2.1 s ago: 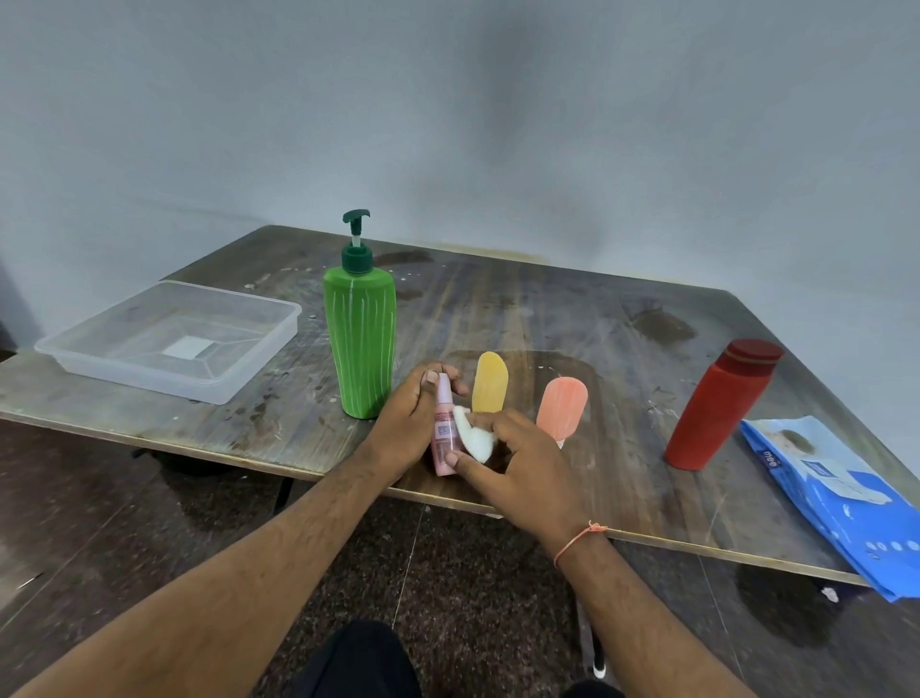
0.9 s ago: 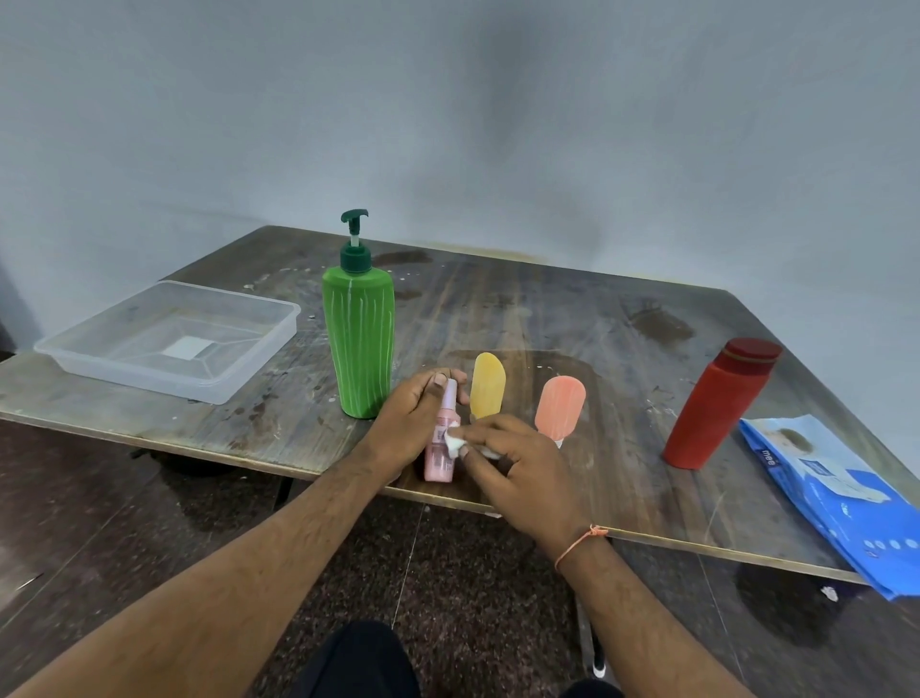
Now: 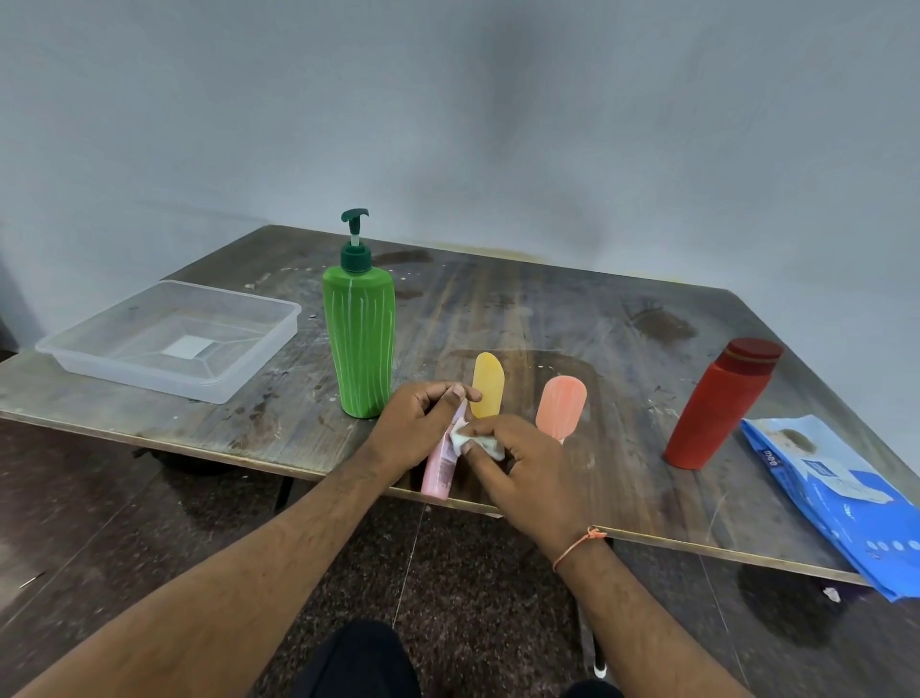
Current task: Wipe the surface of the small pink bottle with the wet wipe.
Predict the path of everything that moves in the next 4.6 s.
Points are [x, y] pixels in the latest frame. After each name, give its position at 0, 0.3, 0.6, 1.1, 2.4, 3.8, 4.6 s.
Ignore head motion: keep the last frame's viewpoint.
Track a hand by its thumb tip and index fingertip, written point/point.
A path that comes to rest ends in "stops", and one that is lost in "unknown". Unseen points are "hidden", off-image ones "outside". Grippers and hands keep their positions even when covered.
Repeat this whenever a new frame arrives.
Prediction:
small pink bottle: [444, 452] [442, 436] [445, 456] [442, 459] [428, 426] [436, 436] [439, 423]
white wet wipe: [474, 442] [465, 473] [463, 449] [465, 445] [450, 459] [462, 438] [460, 438]
left hand: [456, 388]/[476, 398] [439, 376]/[461, 384] [447, 385]/[468, 396] [452, 387]/[473, 400] [421, 366]/[446, 375] [433, 372]/[461, 386] [421, 365]/[446, 366]
right hand: [469, 444]/[462, 430] [458, 474]/[451, 461] [464, 453]/[454, 439] [460, 447]/[451, 432] [447, 459]/[444, 451] [459, 432]/[456, 431] [467, 443]/[460, 431]

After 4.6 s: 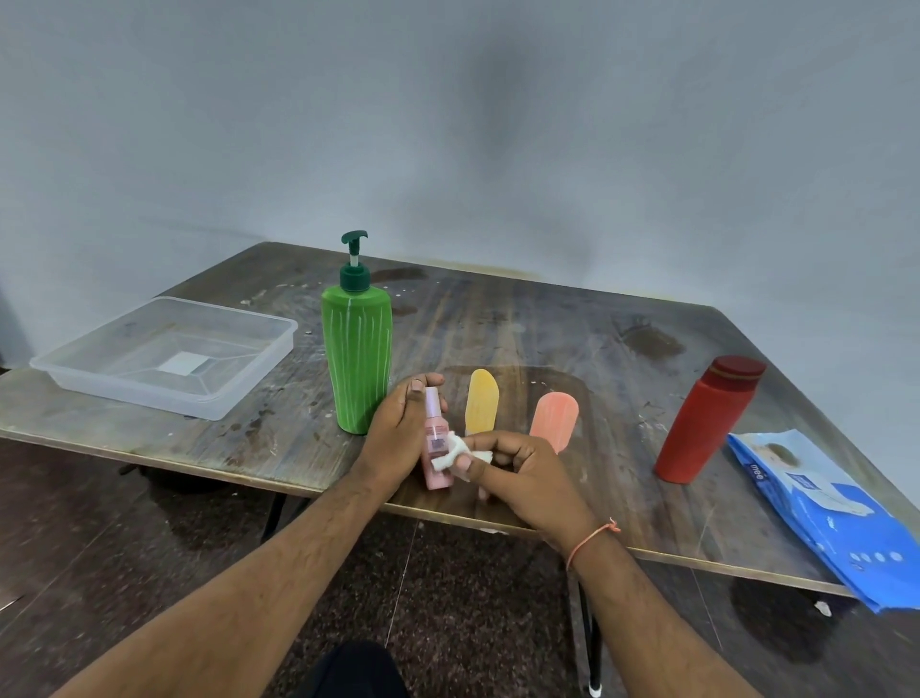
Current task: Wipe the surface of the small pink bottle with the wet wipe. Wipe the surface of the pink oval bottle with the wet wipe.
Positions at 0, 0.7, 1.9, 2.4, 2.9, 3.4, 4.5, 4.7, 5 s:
small pink bottle: [436, 439] [467, 449] [636, 436] stops
pink oval bottle: [553, 425] [553, 425] [553, 425] [553, 425] [555, 427] [453, 419] [455, 438] stops
white wet wipe: [456, 453] [566, 483] [656, 503] [656, 504] [656, 505] [625, 504] [486, 459] [474, 468] [479, 454]
left hand: [417, 381]/[441, 382] [446, 403]/[451, 391] [653, 399]/[661, 397] [644, 411]/[654, 380] [563, 425]/[559, 408] [453, 383]/[470, 386] [435, 404]/[480, 407] [436, 405]/[480, 407] [445, 404]/[492, 403]
right hand: [463, 459]/[456, 447] [567, 476]/[559, 477] [663, 500]/[656, 499] [664, 501]/[655, 499] [664, 499]/[656, 499] [629, 497]/[625, 502] [481, 462]/[484, 454] [469, 473]/[471, 459] [473, 462]/[472, 448]

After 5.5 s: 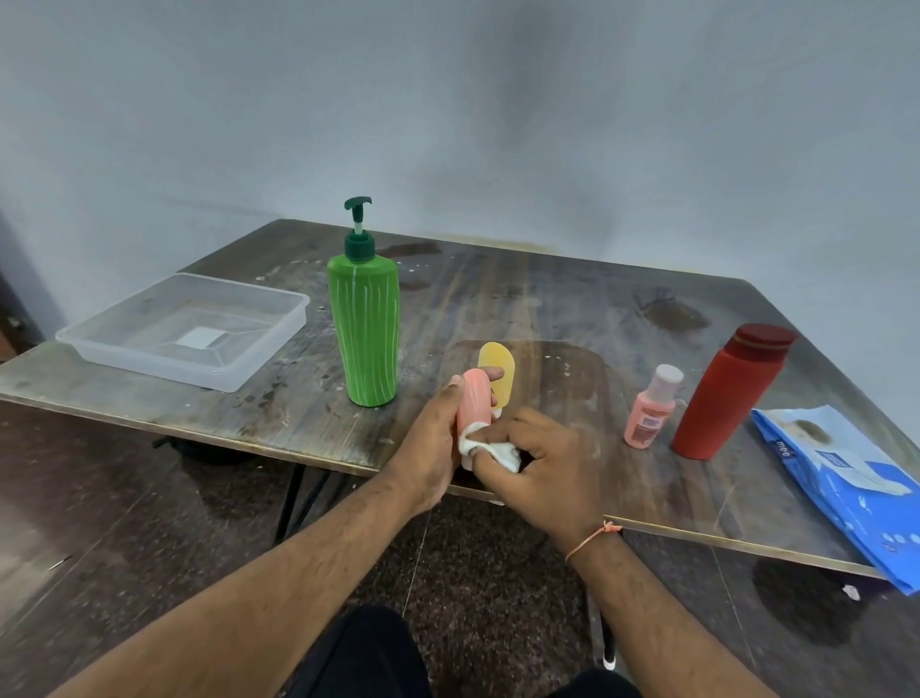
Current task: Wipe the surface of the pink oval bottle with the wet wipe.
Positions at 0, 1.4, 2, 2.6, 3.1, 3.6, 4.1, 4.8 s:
pink oval bottle: [474, 412] [480, 424] [480, 433] [484, 434] [486, 428] [490, 433] [487, 432] [480, 423]
white wet wipe: [487, 449] [502, 429] [506, 405] [513, 399] [527, 394] [529, 396] [525, 406] [510, 436]
left hand: [464, 374]/[507, 376] [480, 379]/[517, 385] [465, 381]/[517, 399] [480, 371]/[508, 408] [482, 376]/[505, 410] [492, 379]/[508, 412] [488, 376]/[510, 413] [474, 373]/[527, 387]
right hand: [480, 446]/[476, 433] [496, 429]/[489, 416] [504, 414]/[504, 391] [508, 402]/[508, 380] [528, 400]/[527, 384] [528, 401]/[526, 384] [521, 410]/[523, 395] [502, 441]/[500, 428]

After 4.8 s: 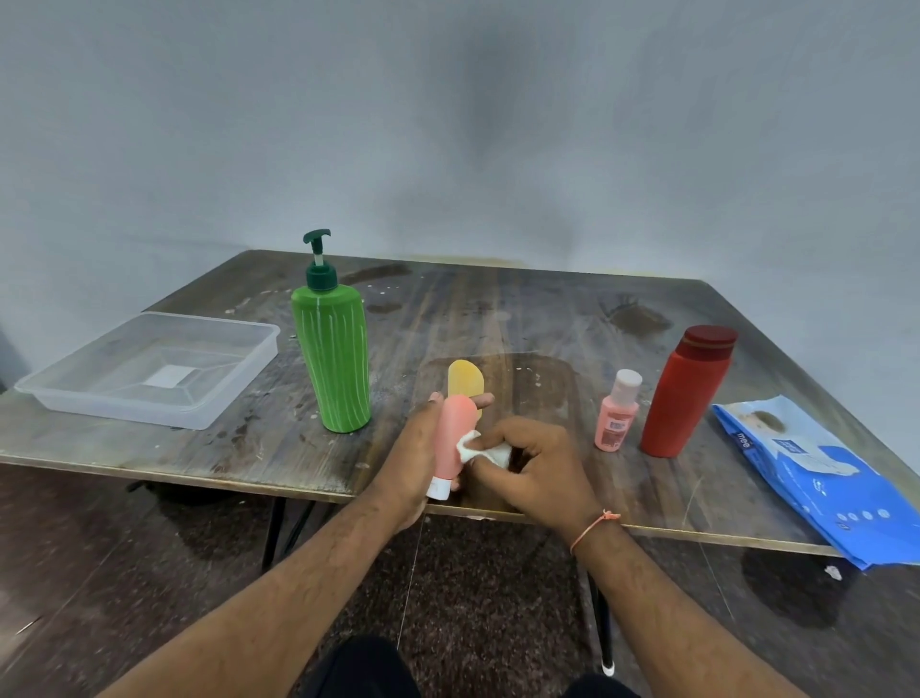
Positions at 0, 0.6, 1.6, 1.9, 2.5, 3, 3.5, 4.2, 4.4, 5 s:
pink oval bottle: [453, 440] [450, 436] [448, 426] [443, 423] [416, 406] [429, 408] [432, 412] [440, 409] [443, 411] [442, 432]
white wet wipe: [483, 450] [466, 473] [480, 458] [476, 456] [440, 427] [435, 444] [444, 448] [450, 437] [453, 439] [473, 411]
left hand: [443, 391]/[496, 401] [431, 393]/[483, 395] [454, 414]/[450, 409] [425, 393]/[458, 408] [400, 381]/[435, 407] [415, 390]/[445, 414] [414, 395]/[443, 403] [422, 399]/[450, 417] [427, 405]/[444, 430] [436, 482]/[424, 438]
right hand: [476, 456]/[472, 443] [458, 473]/[453, 465] [470, 450]/[469, 449] [467, 448]/[465, 444] [429, 427]/[432, 418] [427, 444]/[424, 431] [431, 449]/[427, 441] [435, 436]/[430, 422] [437, 438]/[434, 426] [462, 411]/[463, 397]

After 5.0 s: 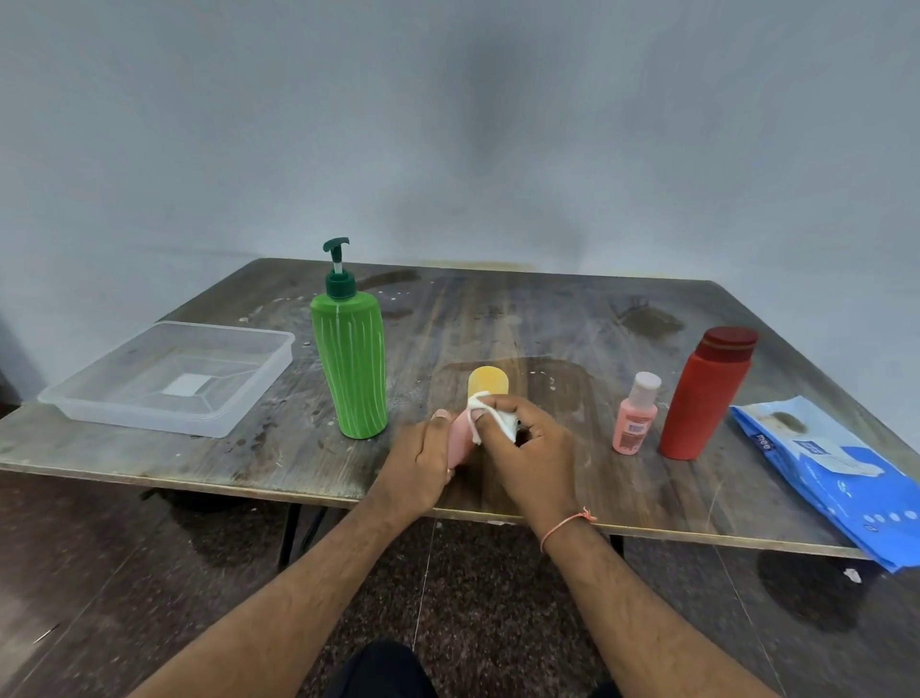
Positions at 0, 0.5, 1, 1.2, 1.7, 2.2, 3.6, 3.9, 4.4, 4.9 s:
pink oval bottle: [459, 438] [451, 445] [449, 435] [441, 427] [444, 425] [448, 426] [446, 428] [448, 431] [421, 408] [430, 410]
white wet wipe: [492, 416] [475, 428] [489, 412] [481, 417] [491, 416] [476, 432] [471, 425] [489, 412] [455, 445] [463, 432]
left hand: [454, 487]/[440, 443] [434, 416]/[450, 439] [434, 404]/[457, 444] [420, 400]/[455, 434] [422, 403]/[456, 440] [432, 394]/[454, 441] [428, 397]/[458, 443] [433, 396]/[462, 440] [398, 395]/[444, 409] [415, 387]/[439, 407]
right hand: [481, 416]/[482, 402] [465, 430]/[465, 415] [481, 411]/[485, 403] [470, 418]/[478, 414] [480, 412]/[484, 407] [460, 432]/[469, 428] [462, 428]/[464, 410] [476, 414]/[482, 399] [442, 446]/[444, 436] [454, 433]/[450, 420]

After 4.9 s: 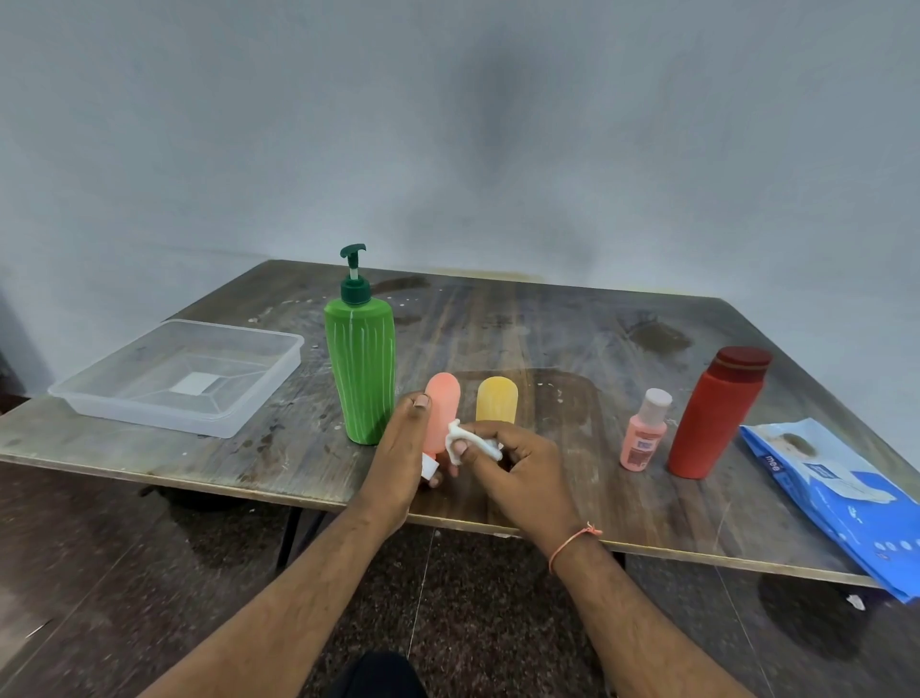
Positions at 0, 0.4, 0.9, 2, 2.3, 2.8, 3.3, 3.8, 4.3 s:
pink oval bottle: [438, 419] [443, 417] [458, 428] [461, 443] [461, 439] [461, 448] [468, 455] [487, 464] [519, 455]
white wet wipe: [471, 442] [478, 438] [482, 431] [502, 431] [509, 433] [507, 435] [508, 442] [524, 457] [566, 458]
left hand: [425, 395]/[447, 416] [415, 401]/[441, 390] [440, 416]/[461, 405] [445, 423]/[472, 416] [432, 409]/[473, 408] [438, 410]/[468, 394] [441, 423]/[455, 391] [467, 417]/[493, 381] [485, 422]/[488, 425]
right hand: [462, 443]/[459, 430] [470, 440]/[476, 427] [473, 437]/[477, 423] [490, 429]/[503, 416] [496, 430]/[508, 421] [493, 436]/[500, 426] [493, 442]/[503, 441] [504, 453]/[513, 455] [549, 454]/[564, 456]

